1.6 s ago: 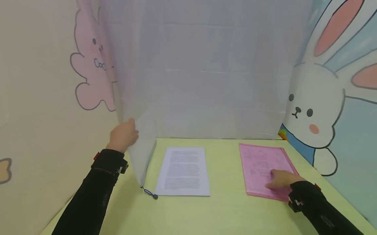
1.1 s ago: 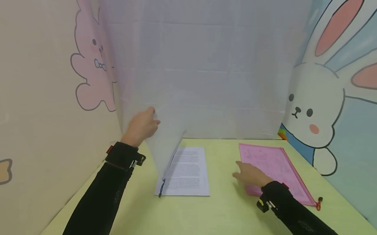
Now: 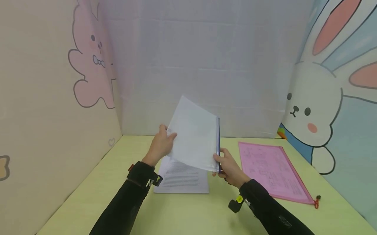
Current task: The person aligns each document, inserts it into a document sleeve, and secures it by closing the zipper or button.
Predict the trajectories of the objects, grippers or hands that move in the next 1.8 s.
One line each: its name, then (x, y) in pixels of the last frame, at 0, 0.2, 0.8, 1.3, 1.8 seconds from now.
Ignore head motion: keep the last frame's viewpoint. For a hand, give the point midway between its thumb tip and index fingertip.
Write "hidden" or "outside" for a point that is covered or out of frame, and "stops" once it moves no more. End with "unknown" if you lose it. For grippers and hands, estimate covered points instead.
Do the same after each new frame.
clear document sleeve with blue zipper: hidden (197, 143) (199, 167) (197, 171) (195, 171)

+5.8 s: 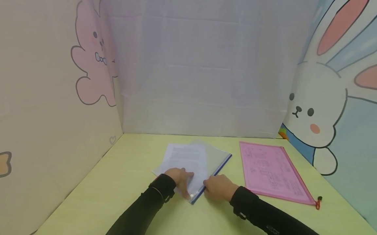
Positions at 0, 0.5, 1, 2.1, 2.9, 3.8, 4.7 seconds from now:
right hand: (208, 190) (213, 184) (213, 183) (217, 178) (220, 173) (211, 187) (213, 187)

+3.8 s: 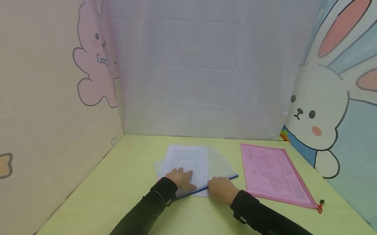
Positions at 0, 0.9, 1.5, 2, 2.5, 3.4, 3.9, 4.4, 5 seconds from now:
right hand: (213, 189) (214, 189) (219, 188) (224, 186) (224, 186) (231, 184) (235, 184) (238, 182) (234, 177)

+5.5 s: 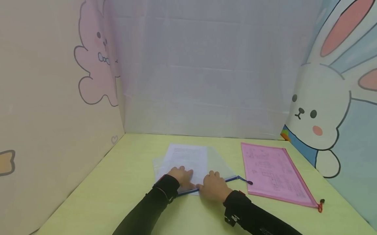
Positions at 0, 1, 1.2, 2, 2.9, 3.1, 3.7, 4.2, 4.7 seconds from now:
clear document sleeve with blue zipper: (193, 169) (199, 177) (199, 176) (207, 170) (205, 170) (205, 170) (205, 170) (205, 170) (196, 170)
white printed text document: (185, 167) (185, 167) (185, 167) (185, 167) (185, 167) (184, 168) (183, 168) (174, 168) (154, 157)
left hand: (192, 181) (183, 180) (187, 182) (200, 183) (167, 172) (167, 172) (167, 167) (156, 164) (137, 149)
right hand: (203, 183) (213, 187) (216, 183) (211, 182) (210, 182) (210, 183) (211, 183) (210, 182) (200, 182)

